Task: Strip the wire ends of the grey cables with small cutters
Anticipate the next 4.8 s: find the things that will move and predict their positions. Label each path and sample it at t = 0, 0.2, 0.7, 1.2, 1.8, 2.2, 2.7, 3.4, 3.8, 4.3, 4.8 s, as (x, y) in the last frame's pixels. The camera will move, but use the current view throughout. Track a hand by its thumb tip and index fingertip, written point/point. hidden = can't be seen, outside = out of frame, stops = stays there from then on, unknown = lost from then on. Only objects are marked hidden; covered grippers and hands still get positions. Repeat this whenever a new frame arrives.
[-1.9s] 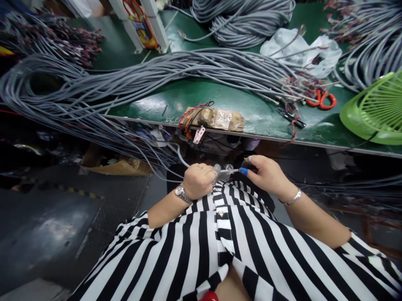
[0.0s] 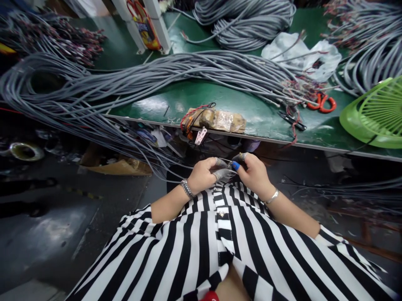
grey cable with stripped ends: (224, 166) (226, 166) (223, 165) (223, 167) (221, 166) (216, 169) (212, 168) (204, 166) (200, 163) (199, 165) (198, 169)
left hand: (227, 171)/(227, 166) (226, 168)/(228, 165) (226, 169)/(221, 167) (229, 172)/(223, 169) (229, 176)/(225, 174) (226, 180)/(222, 180) (210, 168)/(211, 161) (195, 166)/(197, 157) (198, 169)/(203, 174) (196, 172)/(202, 175) (194, 178)/(196, 175)
right hand: (236, 164)/(236, 165) (239, 165)/(238, 165) (236, 165)/(233, 164) (235, 168)/(227, 159) (231, 167)/(224, 161) (228, 164)/(226, 166) (221, 174)/(217, 161) (215, 163)/(220, 158) (212, 162)/(216, 157) (212, 165)/(214, 159) (222, 171)/(221, 173)

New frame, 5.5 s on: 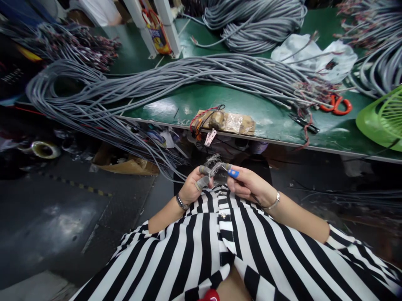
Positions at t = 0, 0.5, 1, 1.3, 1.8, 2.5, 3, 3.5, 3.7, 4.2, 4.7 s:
grey cable with stripped ends: (214, 169) (216, 168) (218, 170) (217, 181) (206, 164) (201, 165) (204, 166) (196, 165) (203, 165) (206, 167) (207, 164)
left hand: (209, 178)/(209, 175) (210, 179)/(209, 176) (213, 178)/(212, 180) (216, 189)/(217, 190) (203, 173)/(209, 174) (204, 173)/(207, 173) (208, 172)/(208, 172) (201, 170)/(202, 169) (207, 172)/(206, 173) (207, 176)/(208, 174) (208, 167)/(205, 164)
right hand: (230, 171)/(227, 174) (229, 170)/(227, 173) (228, 168)/(223, 168) (234, 160)/(233, 159) (227, 166)/(219, 163) (238, 153)/(236, 150) (215, 179)/(217, 177) (220, 170)/(224, 169) (213, 171)/(220, 174) (213, 163)/(218, 163) (213, 164)/(220, 157)

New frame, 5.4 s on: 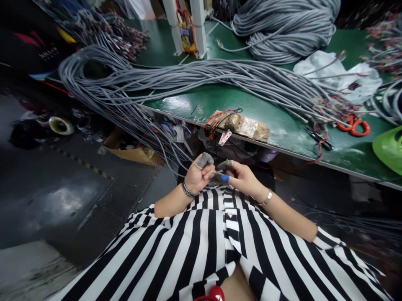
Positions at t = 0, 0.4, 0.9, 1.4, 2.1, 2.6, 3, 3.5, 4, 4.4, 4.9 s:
grey cable with stripped ends: (215, 172) (214, 170) (200, 153) (221, 169) (220, 172) (219, 175) (220, 175) (224, 175) (226, 173) (230, 173) (232, 170)
left hand: (208, 153)/(210, 164) (193, 150)/(195, 151) (204, 157)/(205, 160) (219, 174)/(221, 171) (216, 178)/(220, 173) (218, 178)/(224, 174) (219, 178)/(224, 174) (217, 179)/(224, 176) (216, 177)/(223, 174) (228, 176)/(232, 173) (228, 174)/(230, 174)
right hand: (222, 177)/(223, 174) (228, 172)/(229, 173) (232, 184)/(234, 187) (235, 174)/(235, 165) (251, 167)/(250, 168) (237, 173)/(242, 175) (236, 172)/(242, 175) (230, 174)/(234, 174) (240, 171)/(241, 174) (243, 167)/(245, 170) (238, 171)/(242, 172)

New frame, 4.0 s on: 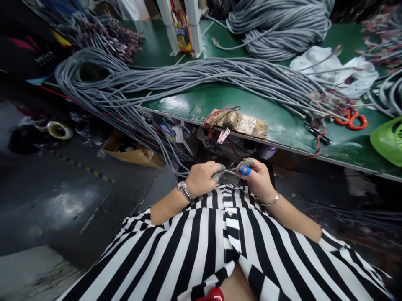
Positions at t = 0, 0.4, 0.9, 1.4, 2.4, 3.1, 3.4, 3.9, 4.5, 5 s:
grey cable with stripped ends: (226, 171) (229, 170) (232, 168) (230, 167) (220, 162) (219, 165) (214, 163) (220, 157) (186, 151) (203, 169)
left hand: (216, 175)/(223, 172) (228, 174)/(231, 170) (227, 172)/(230, 171) (225, 169)/(224, 171) (222, 154)/(219, 156) (208, 142)/(217, 149) (199, 139)/(205, 147) (222, 168)/(222, 160) (186, 157)/(188, 157) (200, 169)/(203, 172)
right hand: (239, 168)/(241, 171) (242, 164)/(244, 167) (238, 168)/(242, 169) (234, 165)/(238, 168) (220, 175)/(226, 160) (225, 164)/(228, 166) (226, 163)/(228, 167) (233, 153)/(235, 156) (216, 169)/(214, 169) (209, 169)/(203, 165)

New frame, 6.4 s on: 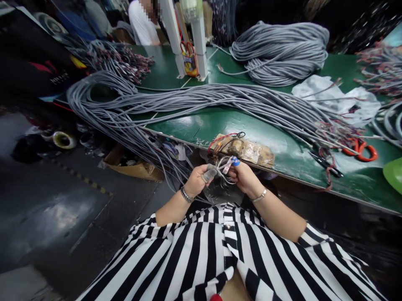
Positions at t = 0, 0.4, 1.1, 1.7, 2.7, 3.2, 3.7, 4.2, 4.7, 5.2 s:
grey cable with stripped ends: (217, 169) (221, 172) (222, 189) (220, 183) (212, 190) (216, 201) (218, 181) (221, 173) (225, 177) (215, 197)
left hand: (215, 170)/(214, 176) (219, 174)/(217, 180) (217, 191)/(217, 196) (217, 185)/(217, 189) (210, 194)/(211, 198) (214, 205)/(215, 213) (215, 186)/(217, 182) (220, 177)/(221, 175) (223, 180)/(224, 181) (212, 200)/(215, 196)
right hand: (234, 156)/(230, 167) (232, 157)/(231, 167) (241, 159)/(233, 168) (233, 156)/(230, 168) (233, 174)/(226, 175) (224, 203)/(221, 204) (245, 167)/(239, 176) (235, 160)/(232, 169) (234, 157)/(229, 170) (239, 161)/(229, 170)

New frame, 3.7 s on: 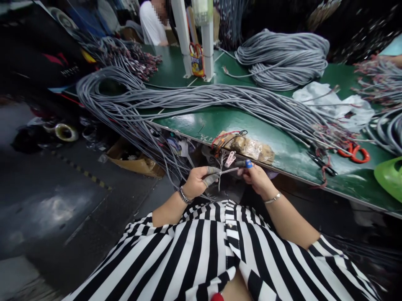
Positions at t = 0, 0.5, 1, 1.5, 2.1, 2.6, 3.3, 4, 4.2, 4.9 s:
grey cable with stripped ends: (220, 173) (223, 166) (227, 170) (217, 188) (223, 175) (223, 177) (222, 178) (205, 179) (209, 182) (227, 187)
left hand: (218, 177)/(220, 173) (223, 169)/(223, 168) (225, 173)/(226, 175) (214, 190)/(217, 187) (220, 181)/(222, 174) (219, 181)/(222, 176) (218, 183)/(220, 178) (205, 181)/(207, 184) (208, 184)/(208, 185) (228, 190)/(227, 189)
right hand: (246, 161)/(240, 170) (237, 154)/(234, 163) (237, 151)/(231, 164) (240, 156)/(230, 165) (238, 151)/(230, 160) (240, 153)/(230, 163) (239, 149)/(229, 158) (226, 172)/(225, 175) (227, 180)/(225, 179) (230, 186)/(231, 188)

